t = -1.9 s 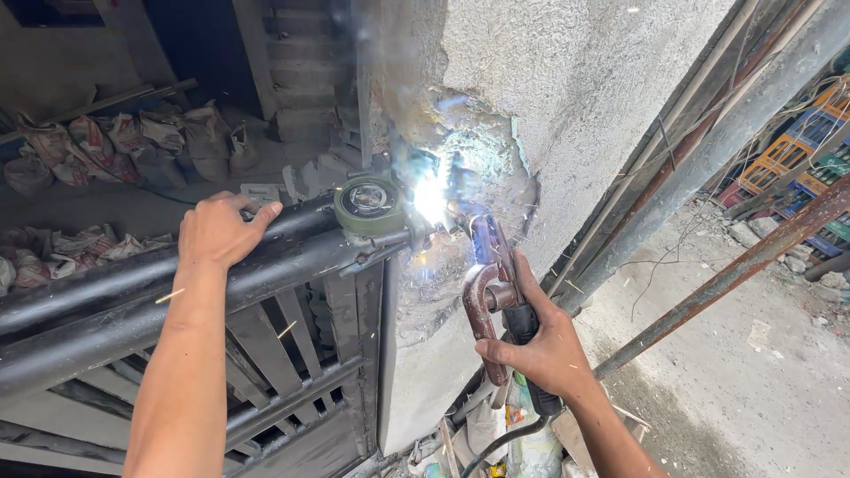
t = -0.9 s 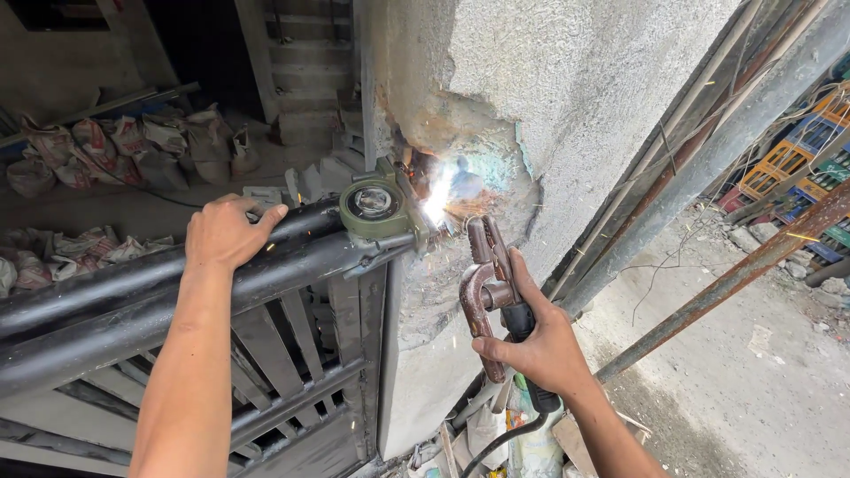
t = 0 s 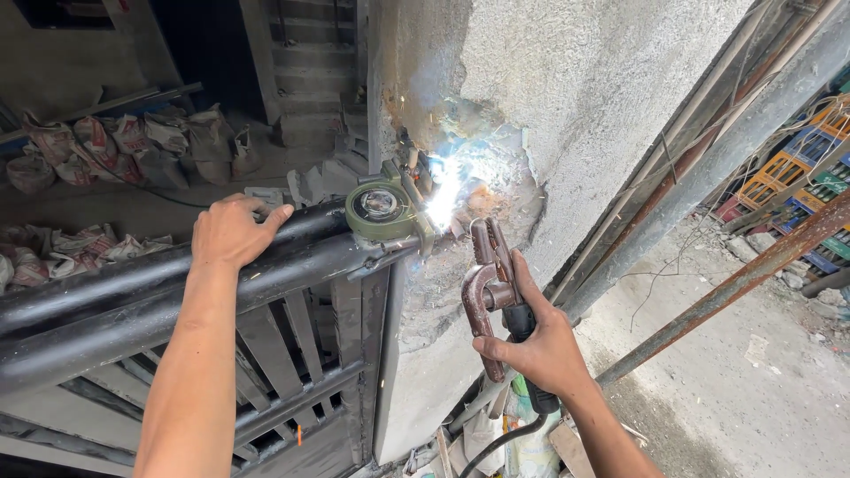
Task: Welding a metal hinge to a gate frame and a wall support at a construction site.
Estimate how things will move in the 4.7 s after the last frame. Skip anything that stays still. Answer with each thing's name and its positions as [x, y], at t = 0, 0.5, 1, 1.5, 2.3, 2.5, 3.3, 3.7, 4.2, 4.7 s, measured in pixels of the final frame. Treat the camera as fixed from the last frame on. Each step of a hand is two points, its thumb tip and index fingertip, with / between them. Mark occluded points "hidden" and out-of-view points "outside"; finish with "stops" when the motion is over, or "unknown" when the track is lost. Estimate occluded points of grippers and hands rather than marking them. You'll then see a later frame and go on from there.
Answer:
reddish-brown welding electrode holder: [501, 297] [499, 297] [500, 294] [493, 288] [492, 287] [491, 287] [493, 285] [487, 286] stops
right hand: [480, 342]/[518, 253] [478, 340]/[518, 251] [479, 337]/[525, 250] [468, 334]/[511, 249] [469, 336]/[506, 251] [467, 332]/[506, 245] [467, 330]/[513, 242] [463, 328]/[502, 245] stops

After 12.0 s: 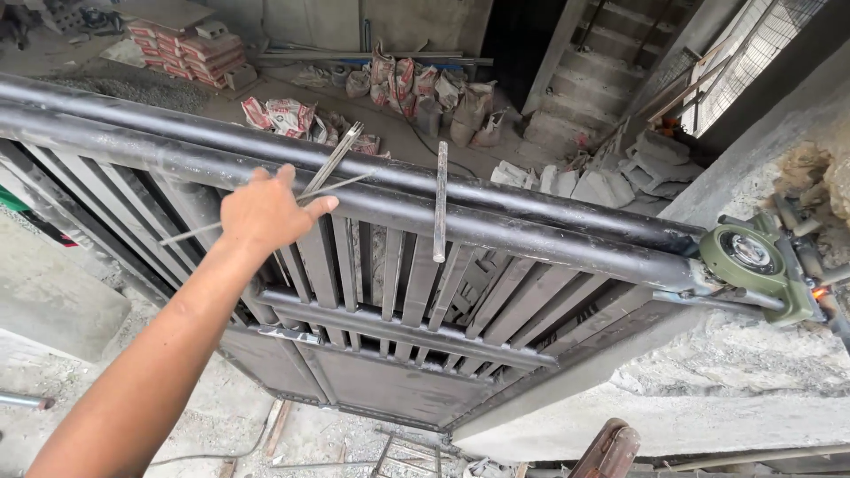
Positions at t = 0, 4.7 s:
long welding electrode rod: [263, 210] [761, 396]
left hand: [325, 197]/[292, 179] [613, 197]/[570, 210]

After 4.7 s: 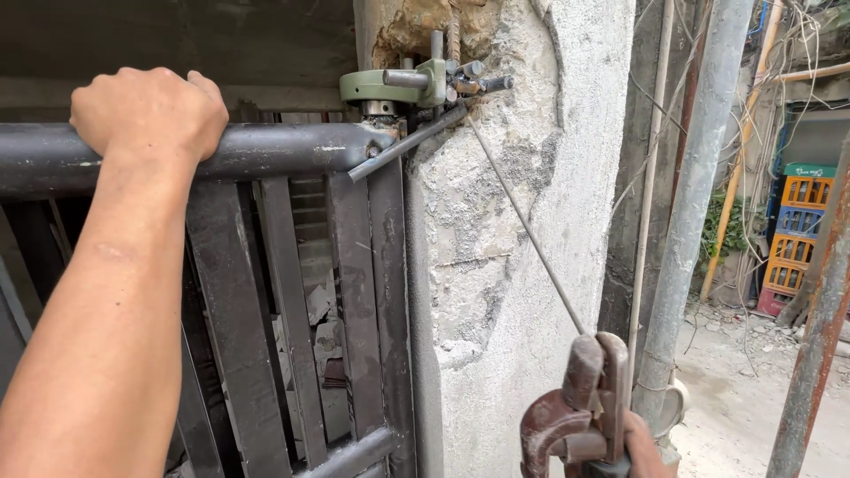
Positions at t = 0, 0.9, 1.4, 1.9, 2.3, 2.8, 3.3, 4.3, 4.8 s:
reddish-brown welding electrode holder: [584, 428] [590, 382] [660, 365] [730, 307] [693, 293] [674, 285] [647, 323] [651, 318] [649, 311]
long welding electrode rod: [526, 226] [543, 189] [568, 173] [622, 147] [614, 146] [603, 147] [585, 157] [579, 159] [583, 163]
left hand: [188, 74]/[171, 143] [163, 76]/[148, 138] [158, 84]/[130, 148] [161, 104]/[131, 151] [164, 104]/[133, 148] [166, 104]/[132, 147] [170, 102]/[147, 155] [165, 106]/[135, 150] [163, 106]/[129, 146]
right hand: outside/[608, 426] [558, 422]/[568, 360] [635, 417]/[625, 356] [714, 357]/[685, 305] [685, 337]/[661, 294] [663, 326]/[648, 293] [626, 377]/[633, 298] [643, 364]/[639, 298] [636, 356]/[625, 309]

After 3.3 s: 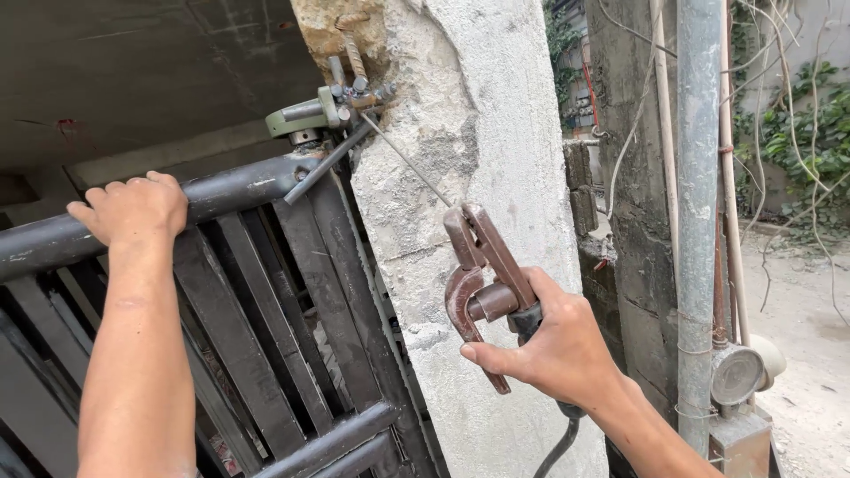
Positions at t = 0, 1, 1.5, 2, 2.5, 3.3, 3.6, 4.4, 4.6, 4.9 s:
reddish-brown welding electrode holder: [494, 300] [509, 294] [498, 288] [498, 286] [497, 283] [492, 279] [490, 279] stops
right hand: [466, 351]/[486, 277] [477, 338]/[517, 274] [472, 332]/[487, 288] [471, 328]/[486, 286] [470, 326]/[487, 286] [466, 319]/[483, 280] [463, 319]/[482, 279] [461, 317]/[478, 275] stops

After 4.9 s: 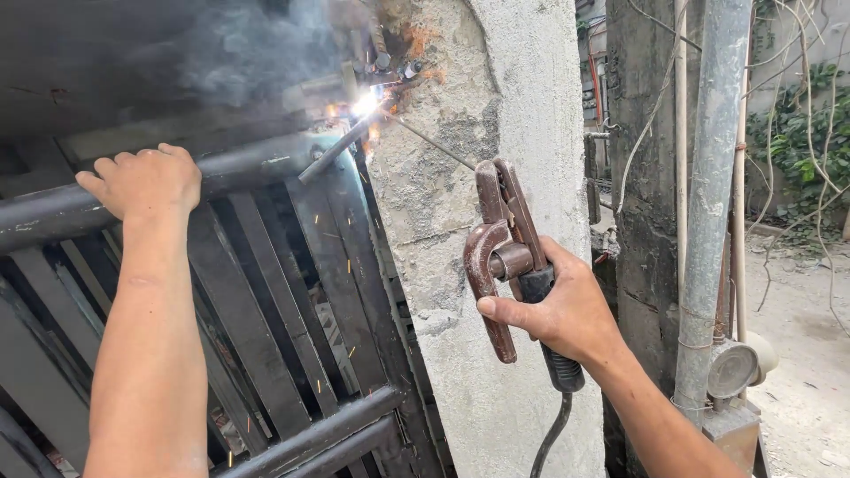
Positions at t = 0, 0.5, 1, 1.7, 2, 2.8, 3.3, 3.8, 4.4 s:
reddish-brown welding electrode holder: [511, 262] [507, 262] [505, 261] [501, 256] [498, 254] [497, 255] [495, 252] [494, 250] [489, 245]
right hand: [484, 301]/[500, 261] [479, 299]/[497, 257] [478, 298]/[495, 257] [472, 294]/[490, 259] [470, 294]/[487, 257] [470, 291]/[485, 255] [468, 287]/[486, 253] [467, 286]/[484, 247] [462, 283]/[478, 248]

